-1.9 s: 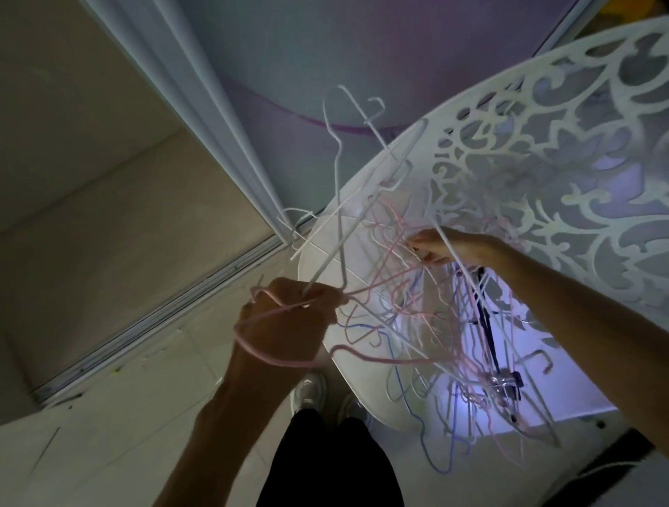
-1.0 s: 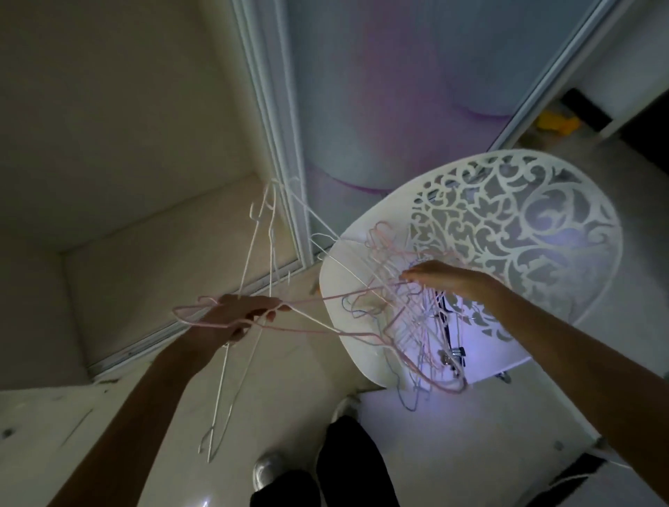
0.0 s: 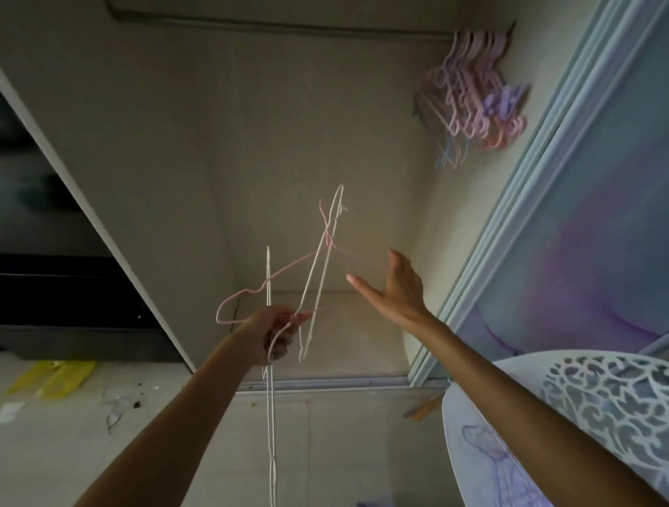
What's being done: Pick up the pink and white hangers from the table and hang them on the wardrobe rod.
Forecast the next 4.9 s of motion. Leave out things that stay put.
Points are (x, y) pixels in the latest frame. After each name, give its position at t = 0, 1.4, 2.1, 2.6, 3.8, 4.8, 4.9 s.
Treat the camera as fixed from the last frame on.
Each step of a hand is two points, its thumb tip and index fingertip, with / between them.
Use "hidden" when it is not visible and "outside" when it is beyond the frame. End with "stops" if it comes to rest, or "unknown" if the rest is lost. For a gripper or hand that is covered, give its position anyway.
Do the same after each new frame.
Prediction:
pink wire hanger: (303, 280) (349, 233) (354, 222) (366, 226) (355, 217) (410, 122) (417, 130)
white wire hanger: (319, 267) (321, 182) (341, 200) (336, 193) (282, 180) (332, 130) (310, 142)
white wire hanger: (270, 371) (280, 248) (277, 258) (296, 190) (260, 246) (319, 185) (321, 183)
left hand: (295, 314)/(311, 319) (309, 202)/(308, 211) (315, 220)/(308, 230) (294, 201)/(292, 209) (279, 188)/(280, 193) (317, 110)/(321, 108) (305, 109)/(309, 105)
right hand: (351, 276)/(390, 246) (349, 187)/(342, 183) (366, 180)/(364, 187) (381, 184)/(380, 186) (347, 199)/(342, 205) (405, 68)/(401, 76) (410, 73)/(406, 80)

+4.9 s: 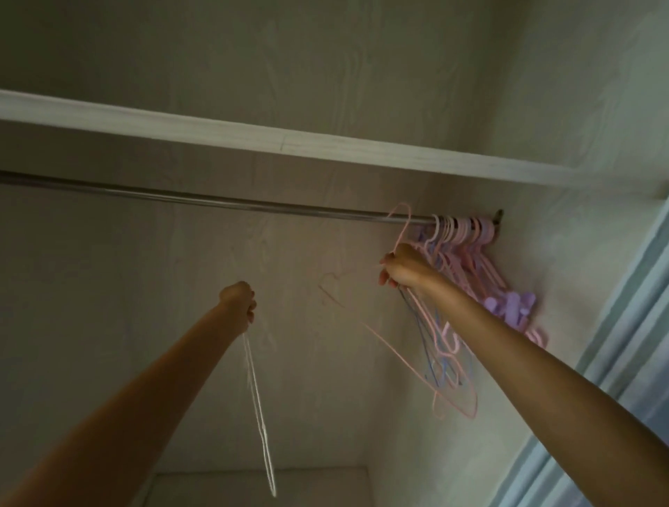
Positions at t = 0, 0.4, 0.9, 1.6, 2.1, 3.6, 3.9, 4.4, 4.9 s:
pink wire hanger: (397, 319) (381, 309) (380, 298) (415, 301) stops
white wire hanger: (249, 340) (272, 302) (284, 303) (303, 306) (297, 342) (279, 429) outside (342, 437) (389, 309)
white wire hanger: (258, 408) (229, 382) (238, 377) (239, 381) (216, 414) (113, 457) (190, 474) (238, 422) (249, 393)
left hand: (248, 291)/(251, 291) (264, 280)/(268, 279) (276, 283)/(281, 282) (291, 287)/(297, 287) (289, 315)/(298, 315) (212, 329)/(213, 336) (250, 400)/(251, 409) (242, 332)/(258, 329) (274, 288)/(291, 287)
right hand: (386, 260)/(382, 268) (375, 258)/(377, 260) (373, 224)/(384, 196) (433, 233)/(436, 210) (324, 280)/(327, 301) (297, 385)/(288, 397) (260, 500)/(254, 491) (321, 403)/(316, 401) (386, 265)/(383, 254)

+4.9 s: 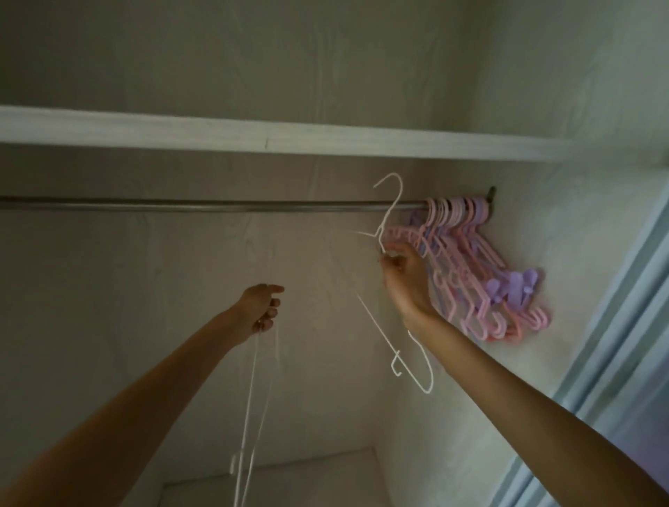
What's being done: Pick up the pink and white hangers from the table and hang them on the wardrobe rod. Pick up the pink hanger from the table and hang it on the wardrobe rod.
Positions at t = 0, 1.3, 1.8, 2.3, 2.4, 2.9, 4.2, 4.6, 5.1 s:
white wire hanger: (392, 303) (421, 308) (421, 297) stops
white wire hanger: (254, 408) (251, 366) (269, 356) (267, 350) (266, 353) (372, 325) (410, 301) stops
left hand: (268, 294)/(285, 290) (281, 279)/(292, 273) (287, 304)/(295, 302) (239, 337)/(239, 337) (230, 336)/(230, 331) (265, 245)/(272, 231) (303, 245)/(300, 189) (310, 256)/(303, 203) (349, 421)/(355, 400)
right hand: (384, 257)/(380, 247) (413, 225)/(424, 193) (330, 313)/(305, 353) (290, 352)/(313, 358) (300, 350)/(300, 350) (351, 254)/(347, 262) (412, 231)/(415, 198) (417, 238)/(419, 203) (423, 429)/(422, 426)

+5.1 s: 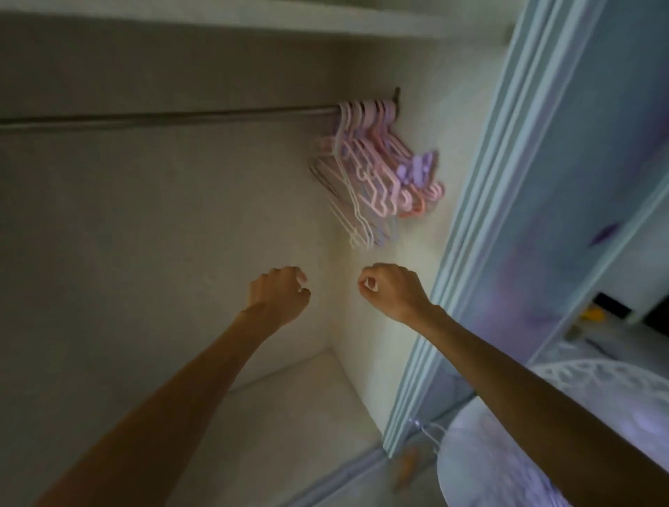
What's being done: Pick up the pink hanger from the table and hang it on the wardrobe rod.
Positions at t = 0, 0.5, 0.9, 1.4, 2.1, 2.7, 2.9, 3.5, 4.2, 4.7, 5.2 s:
light pink wire hanger: hidden hidden outside outside outside outside outside outside outside (562, 502) outside
salmon pink wire hanger: hidden hidden (521, 481) (521, 481) (521, 481) (542, 494) (537, 496) (538, 496) (556, 475) (489, 474) outside
left hand: (304, 286)/(306, 275) (438, 404)/(438, 409) (491, 445)/(501, 456) (492, 474)/(489, 469) (523, 483)/(512, 479) (551, 481)/(547, 482) (542, 494)/(518, 471) (544, 477)/(527, 482) (525, 440)/(528, 436) (451, 452)/(459, 449) (364, 448)/(367, 437)
right hand: (360, 280)/(360, 281) (534, 456)/(528, 453) outside outside outside/(638, 504) outside outside outside outside/(646, 500) (538, 449)/(528, 455) (374, 463)/(371, 491)

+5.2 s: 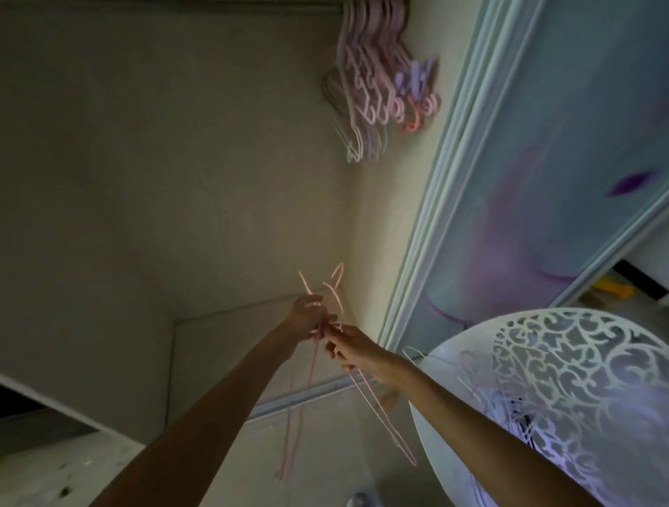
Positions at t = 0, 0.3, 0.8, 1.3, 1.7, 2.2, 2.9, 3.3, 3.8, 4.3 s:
light pink wire hanger: (366, 382) (334, 314) (325, 159) (311, 124) (286, 105) (333, 112) (346, 116) stops
salmon pink wire hanger: (301, 382) (261, 309) (240, 186) (217, 136) (219, 135) (226, 133) (285, 135) (308, 96) (289, 111) (336, 112)
left hand: (320, 317)/(325, 310) (274, 238)/(276, 238) (239, 118)/(244, 116) (218, 65)/(226, 70) (222, 70)/(228, 75) (230, 66)/(236, 71) (274, 71)/(277, 74) (239, 19)/outside (237, 44)/outside (242, 49)/outside
right hand: (323, 324)/(316, 340) (326, 250)/(321, 258) (299, 87)/(294, 97) (287, 71)/(284, 78) (271, 10)/outside (330, 34)/(333, 2) (267, 98)/(275, 111) (288, 56)/(290, 66) (265, 28)/outside (333, 39)/(335, 5)

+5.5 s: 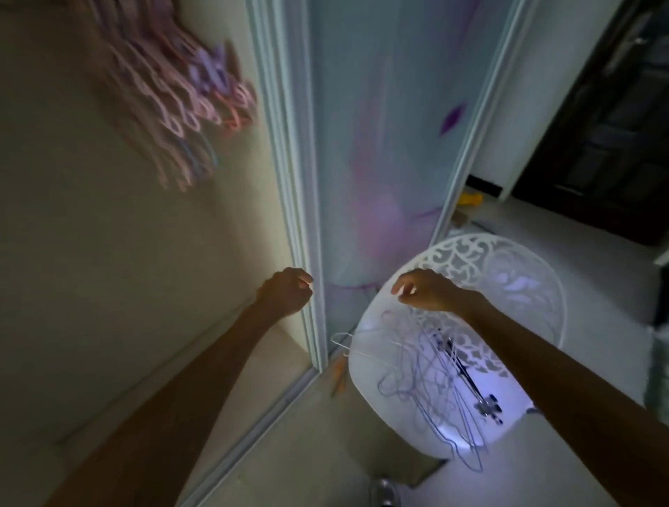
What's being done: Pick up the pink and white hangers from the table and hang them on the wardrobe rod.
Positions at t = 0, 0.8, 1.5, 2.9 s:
pink wire hanger: (410, 355) (410, 355) (422, 368) (430, 362)
white wire hanger: (376, 347) (376, 347) (380, 361) (388, 347)
left hand: (306, 289)/(314, 283) (375, 350)/(375, 342) (369, 372)/(361, 337) (407, 303)/(417, 318)
right hand: (403, 297)/(394, 296) (440, 365)/(444, 364) (407, 366)/(442, 355) (421, 360)/(448, 357)

